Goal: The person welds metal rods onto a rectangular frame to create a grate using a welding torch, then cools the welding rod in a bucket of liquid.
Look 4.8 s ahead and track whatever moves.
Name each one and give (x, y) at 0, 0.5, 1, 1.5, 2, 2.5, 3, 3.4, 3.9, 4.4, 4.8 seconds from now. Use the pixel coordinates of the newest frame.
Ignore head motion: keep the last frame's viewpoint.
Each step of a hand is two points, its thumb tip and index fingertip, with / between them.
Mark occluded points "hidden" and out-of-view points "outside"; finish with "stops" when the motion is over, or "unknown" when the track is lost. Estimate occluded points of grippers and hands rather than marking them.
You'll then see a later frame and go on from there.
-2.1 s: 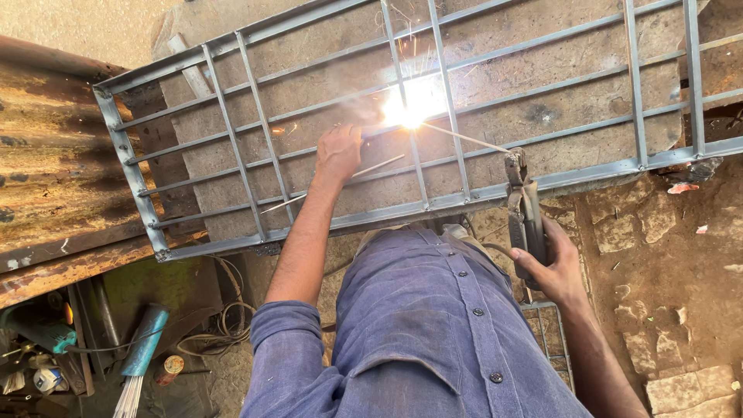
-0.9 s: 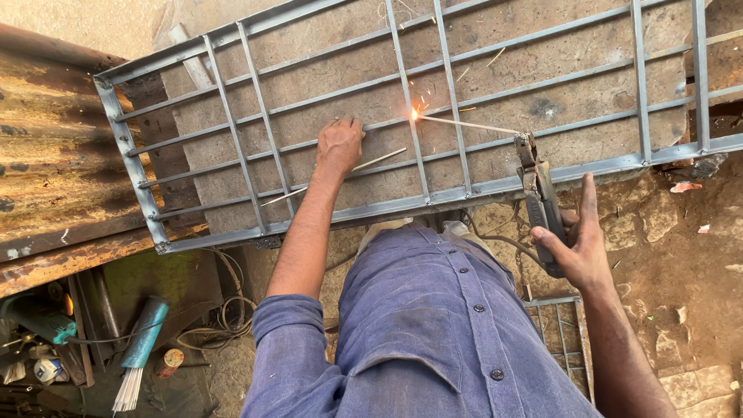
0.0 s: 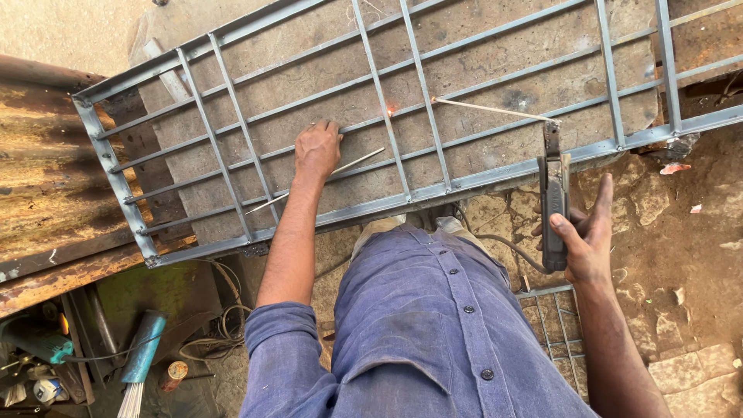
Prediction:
black welding electrode holder: (554, 200) (552, 196) (552, 193) (556, 189) (564, 180) (611, 105) (532, 98) (506, 112) (489, 115) stops
left hand: (340, 138)/(334, 133) (341, 136)/(335, 129) (339, 135)/(335, 126) (338, 144)/(332, 125) (340, 146)/(330, 131) (318, 106)/(303, 84) (327, 61)/(319, 33) (325, 61)/(320, 49) stops
right hand: (553, 219)/(612, 177) (551, 212)/(608, 171) (551, 211)/(608, 168) (556, 208)/(595, 167) (564, 200)/(576, 170) (656, 138)/(594, 129) (535, 130)/(513, 120) (492, 149)/(501, 130) (478, 148)/(489, 130) stops

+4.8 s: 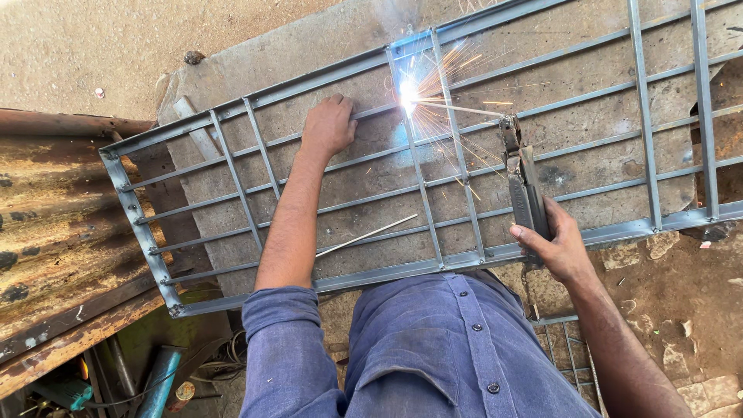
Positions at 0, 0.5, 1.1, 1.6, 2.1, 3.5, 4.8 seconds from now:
black welding electrode holder: (525, 192) (523, 191) (554, 187) (546, 190) (547, 190) (554, 187) (411, 259)
left hand: (353, 124)/(346, 110) (353, 122)/(349, 106) (344, 124)/(338, 108) (344, 125)/(340, 113) (344, 125)/(338, 109) (314, 215)/(298, 199) (352, 144)/(346, 136)
right hand: (513, 230)/(523, 207) (513, 228)/(522, 207) (546, 220)/(547, 201) (538, 218)/(540, 203) (539, 218)/(541, 201) (565, 202)/(549, 205) (418, 294)/(438, 265)

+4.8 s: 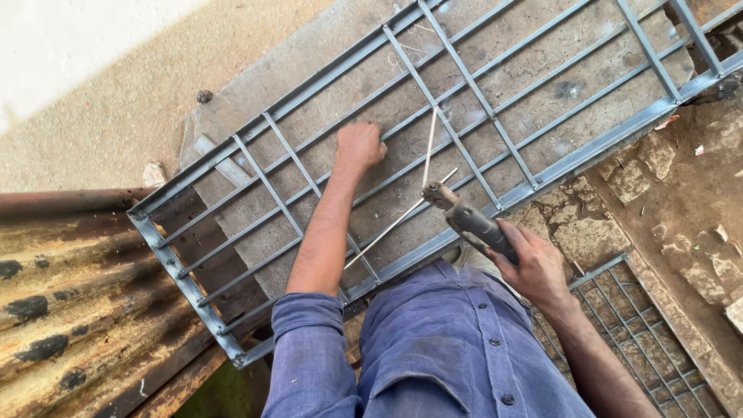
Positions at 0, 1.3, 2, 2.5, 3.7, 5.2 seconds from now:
black welding electrode holder: (472, 224) (455, 206) (461, 206) (462, 203) (474, 188) (480, 187)
left hand: (378, 146)/(370, 141) (380, 139)/(374, 127) (377, 138)/(373, 131) (377, 136)/(374, 129) (375, 146)/(371, 138) (392, 153)/(384, 129)
right hand: (492, 254)/(502, 219) (470, 239)/(484, 205) (472, 238)/(487, 205) (473, 237)/(488, 206) (486, 221)/(503, 193) (486, 221)/(508, 192)

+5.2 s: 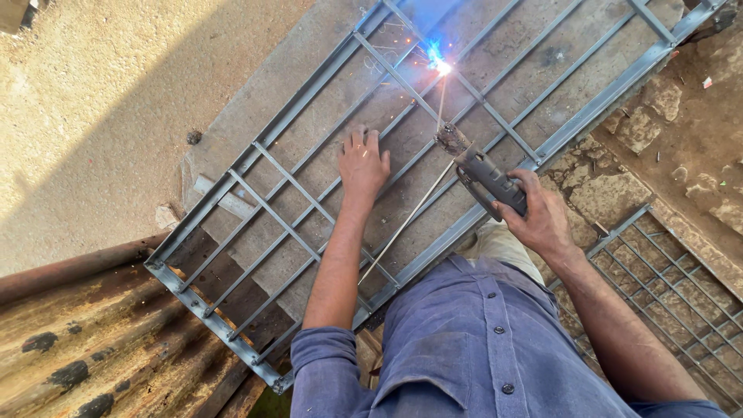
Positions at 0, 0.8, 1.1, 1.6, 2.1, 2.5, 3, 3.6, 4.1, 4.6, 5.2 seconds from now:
black welding electrode holder: (483, 173) (481, 186) (491, 229) (517, 240) (519, 236) (518, 235) (515, 228) (522, 227) (525, 226) (523, 224) (518, 221)
thin pale spare welding rod: (405, 224) (405, 224) (405, 224) (407, 216) (394, 218) (392, 210) (391, 207) stops
left hand: (387, 154)/(374, 132) (426, 219)/(414, 198) (424, 205)/(410, 190) (427, 195)/(412, 182) (425, 203)/(409, 189) (419, 197)/(406, 189) stops
right hand: (496, 207)/(512, 173) (494, 217)/(509, 183) (507, 260)/(520, 226) (527, 274)/(545, 239) (533, 271)/(550, 236) (531, 269)/(548, 235) (530, 261)/(544, 225) (530, 259)/(546, 224) (533, 257)/(548, 225) (532, 257)/(548, 224) (529, 255)/(541, 223)

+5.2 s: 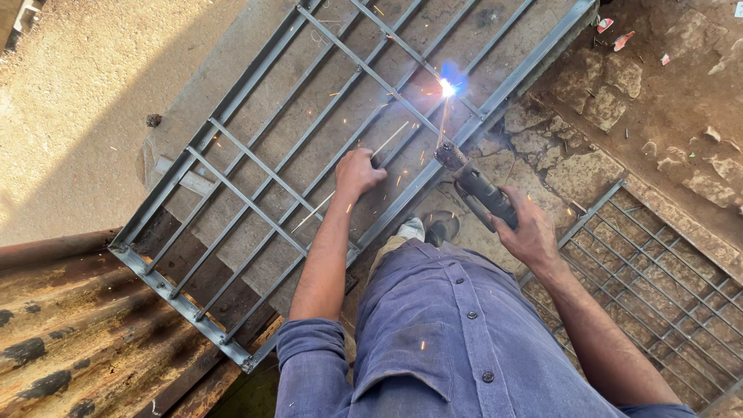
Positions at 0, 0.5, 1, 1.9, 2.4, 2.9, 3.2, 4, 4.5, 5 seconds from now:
black welding electrode holder: (478, 187) (462, 215) (459, 207) (460, 202) (462, 200) (463, 196) (465, 195) (477, 165) stops
thin pale spare welding rod: (351, 176) (350, 177) (351, 177) (342, 132) (297, 169) (306, 169) (308, 167) (307, 175) (311, 176) (325, 177)
left hand: (382, 174)/(373, 167) (383, 170)/(371, 163) (381, 170)/(371, 154) (351, 134)/(356, 137) (297, 162)/(300, 154) (309, 162)/(311, 164) (311, 163)/(309, 161) (311, 170)/(310, 166) (313, 170)/(310, 168) (337, 174)/(335, 171)
right hand: (491, 220)/(500, 187) (481, 242)/(486, 207) (479, 236)/(483, 201) (476, 232)/(483, 196) (478, 229)/(485, 192) (479, 226)/(485, 192) (485, 225)/(489, 189) (494, 195)/(499, 160) (493, 192)/(501, 158) (497, 190)/(505, 157)

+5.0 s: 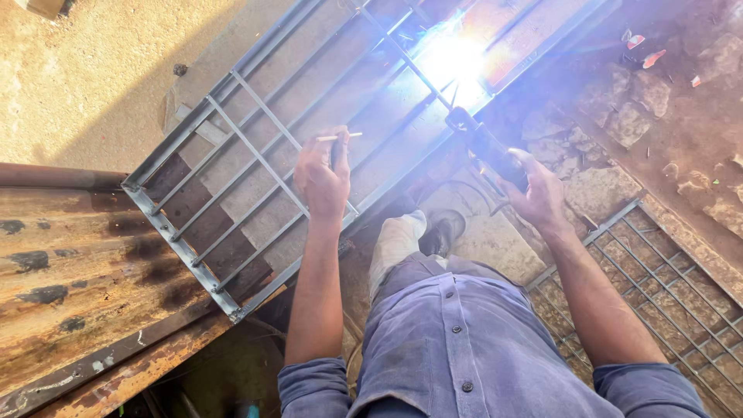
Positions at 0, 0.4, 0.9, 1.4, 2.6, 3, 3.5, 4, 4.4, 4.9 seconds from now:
black welding electrode holder: (489, 151) (575, 138) (671, 95) (655, 116) (615, 120) (614, 115) (608, 111) stops
thin pale spare welding rod: (332, 137) (341, 128) (346, 127) (353, 135) (410, 151) (412, 153) (416, 149) (416, 150) (410, 154) (417, 148)
left hand: (344, 135)/(343, 133) (344, 125)/(342, 122) (351, 121)/(349, 120) (370, 127)/(368, 122) (428, 140)/(423, 138) (428, 145)/(422, 143) (433, 138)/(429, 137) (432, 140)/(429, 140) (429, 145)/(425, 149) (434, 136)/(428, 137)
right hand: (501, 182)/(513, 150) (572, 171)/(577, 151) (665, 149)/(641, 111) (655, 175)/(674, 117) (653, 161)/(634, 110) (652, 157)/(633, 107) (645, 154)/(627, 103) stops

